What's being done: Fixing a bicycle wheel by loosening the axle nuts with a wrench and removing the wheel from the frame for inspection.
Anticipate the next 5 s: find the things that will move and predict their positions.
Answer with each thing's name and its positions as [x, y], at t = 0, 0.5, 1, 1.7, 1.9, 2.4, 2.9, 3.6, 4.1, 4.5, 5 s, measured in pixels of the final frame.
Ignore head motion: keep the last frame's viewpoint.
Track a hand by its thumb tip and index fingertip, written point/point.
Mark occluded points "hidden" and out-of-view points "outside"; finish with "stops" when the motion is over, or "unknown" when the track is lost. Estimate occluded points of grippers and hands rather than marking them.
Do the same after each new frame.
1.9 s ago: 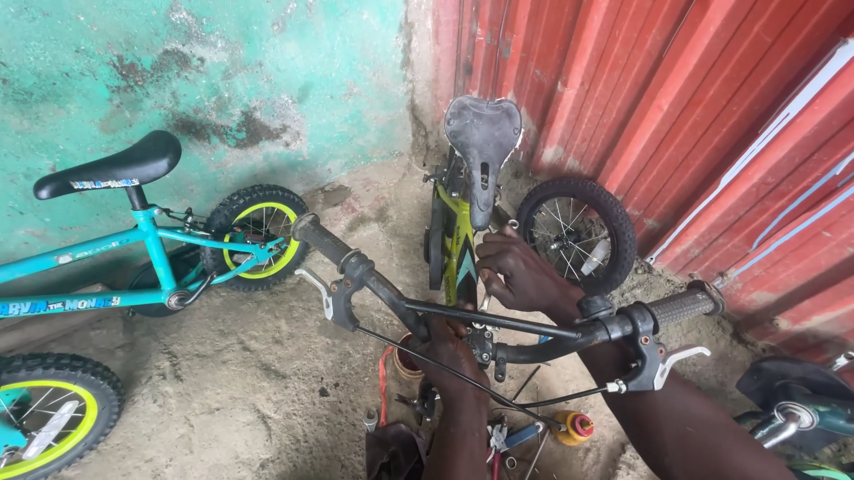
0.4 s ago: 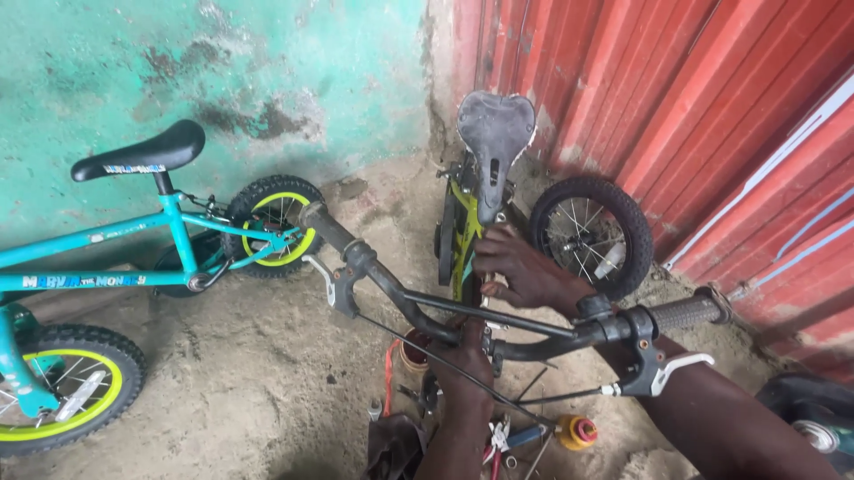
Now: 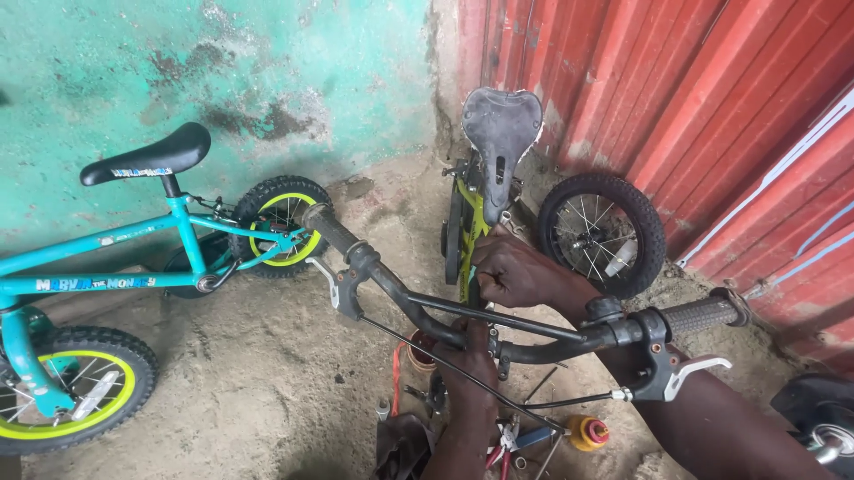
lime-green and black child's bicycle: [471, 267] [469, 262] [477, 260] [479, 262] [481, 264] [477, 273] [492, 287] [462, 278] [450, 264] [440, 260] [441, 261]
silver combination wrench: [491, 287] [494, 269] [521, 272] [517, 279] [522, 278] [528, 279] hidden hidden hidden hidden [479, 280]
left hand: [477, 321]/[488, 328] [480, 319]/[488, 324] [473, 323]/[487, 326] [475, 325]/[490, 332] [477, 324]/[490, 329] [436, 311]/[442, 305] [436, 314]/[448, 317] [387, 291]/[402, 305] [421, 314]/[434, 308] stops
right hand: [487, 282]/[505, 289] [503, 232]/[484, 244] [536, 238]/[538, 241] [526, 249]/[525, 255] [534, 252]/[532, 259] [594, 249]/[552, 242] [675, 355]/[635, 352] [589, 347]/[569, 335] [562, 337]/[568, 339] [566, 330]/[565, 331] [545, 228]/[528, 252]

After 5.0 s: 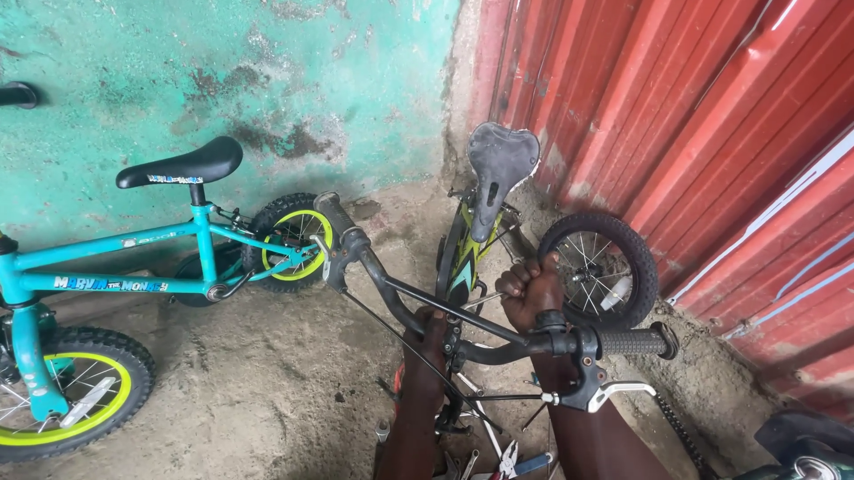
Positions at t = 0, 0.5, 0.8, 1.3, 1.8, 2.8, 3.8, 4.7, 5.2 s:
left hand: [439, 317]/[450, 313] [416, 291]/[437, 311] [418, 295]/[424, 308] [417, 297]/[422, 308] [418, 288]/[428, 312] [419, 291]/[434, 314] [423, 297]/[436, 312] [424, 294]/[426, 307] [418, 296]/[420, 306]
right hand: [556, 251]/[540, 273] [551, 248]/[538, 277] [556, 262]/[546, 290] [585, 345]/[568, 369] [584, 346]/[585, 333] [558, 260]/[557, 286] [536, 238]/[539, 267] [554, 254]/[552, 281] [598, 365]/[570, 390]

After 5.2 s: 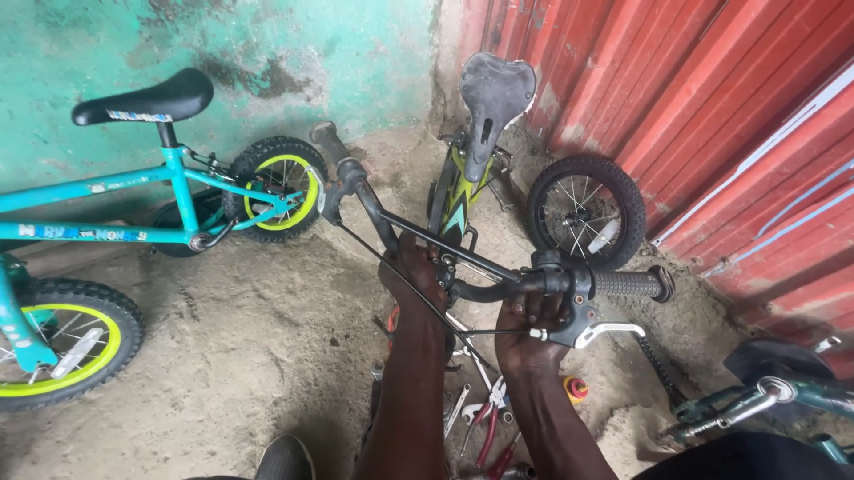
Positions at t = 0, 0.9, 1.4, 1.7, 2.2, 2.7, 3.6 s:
silver combination wrench: hidden hidden hidden hidden [504, 248] [499, 275] [489, 325]
left hand: [408, 234]/[410, 244] [413, 244]/[434, 256] [410, 244]/[431, 251] [414, 242]/[433, 252] [414, 241]/[434, 241] [421, 241]/[446, 250] [419, 270]/[438, 271]
right hand: [588, 296]/[559, 321] [567, 288]/[562, 289] [570, 305]/[557, 319] [563, 304]/[555, 329] [590, 290]/[591, 267] [570, 362]/[569, 358] [624, 291]/[617, 267]

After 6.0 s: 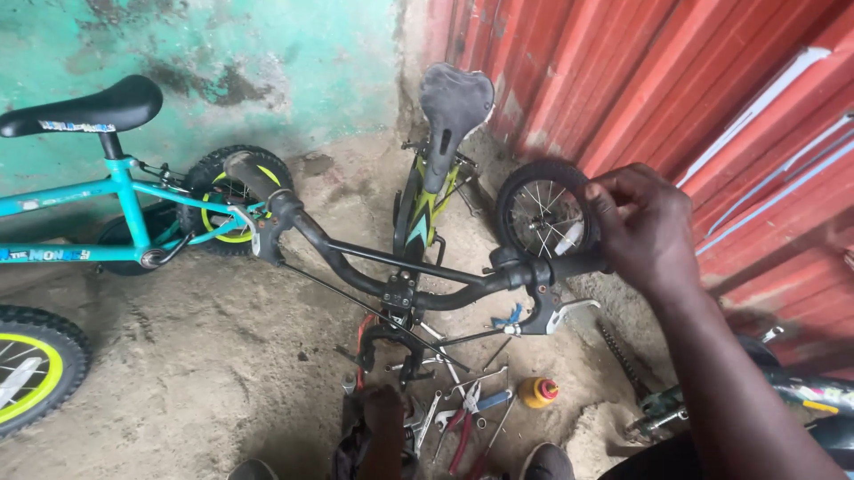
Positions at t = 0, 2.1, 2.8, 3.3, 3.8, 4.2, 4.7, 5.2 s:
lime-green and black child's bicycle: [419, 233] [420, 254] [404, 260] [410, 237] [412, 169] [447, 221] [458, 308] [448, 336]
right hand: [589, 198]/[592, 205] [378, 303]/[389, 289] [380, 292]/[371, 288] [559, 140]/[556, 135] [690, 129]/[665, 125] [615, 307]/[603, 304] [529, 438]/[516, 437] unknown

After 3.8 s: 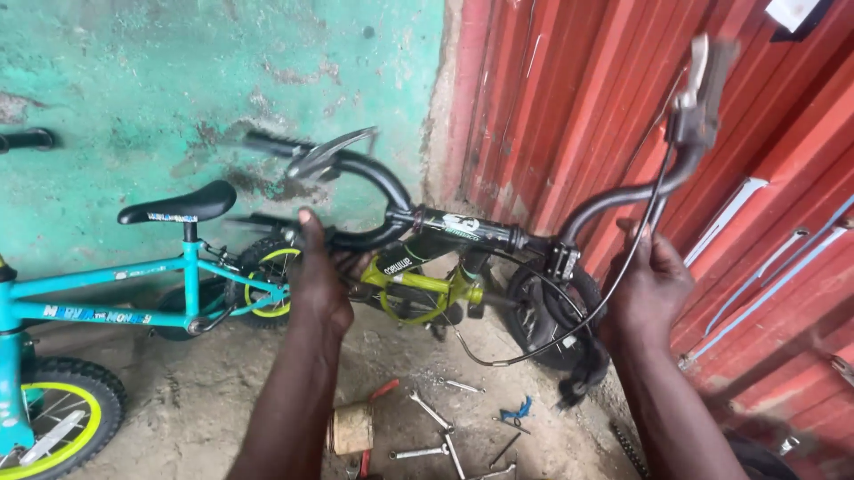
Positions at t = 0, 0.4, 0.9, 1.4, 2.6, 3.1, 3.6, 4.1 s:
lime-green and black child's bicycle: [434, 247] [459, 289] [466, 368] [453, 385] [445, 322] [440, 334] [425, 303] [433, 291]
small tan tub of grease: [351, 428] [351, 428] [351, 428] [351, 428] hidden hidden [341, 412] [349, 390]
left hand: [300, 218]/[342, 229] [386, 177]/[408, 191] [460, 249]/[470, 271] [441, 267]/[441, 282] [452, 207]/[456, 223] [454, 291]/[449, 287] [337, 393]/[297, 413] [351, 399]/[320, 385]
right hand: [638, 232]/[620, 227] [608, 377]/[597, 374] outside unknown

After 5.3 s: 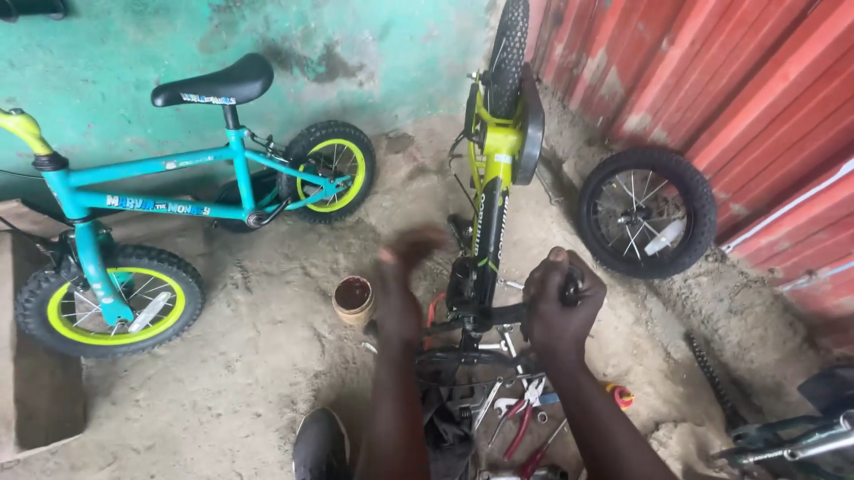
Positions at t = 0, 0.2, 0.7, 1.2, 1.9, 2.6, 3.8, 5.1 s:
lime-green and black child's bicycle: [490, 227] [488, 202] [489, 179] [498, 176] [536, 165] [514, 241] stops
small black spoked bicycle wheel: [645, 212] [645, 212] [645, 212] [645, 212] [649, 209] [596, 194] [711, 289] [545, 251]
left hand: [390, 249]/[423, 236] [496, 264]/[481, 271] [485, 217]/[491, 233] [490, 211]/[497, 223] [506, 212]/[504, 206] [544, 201]/[490, 182] [624, 300]/[641, 277] [478, 243]/[485, 247]
right hand: [562, 250]/[536, 292] [550, 244]/[538, 277] [558, 207]/[540, 243] [560, 210]/[539, 227] [702, 210]/[743, 202] [615, 189]/[651, 183] [811, 317]/[792, 259] [601, 266]/[588, 258]

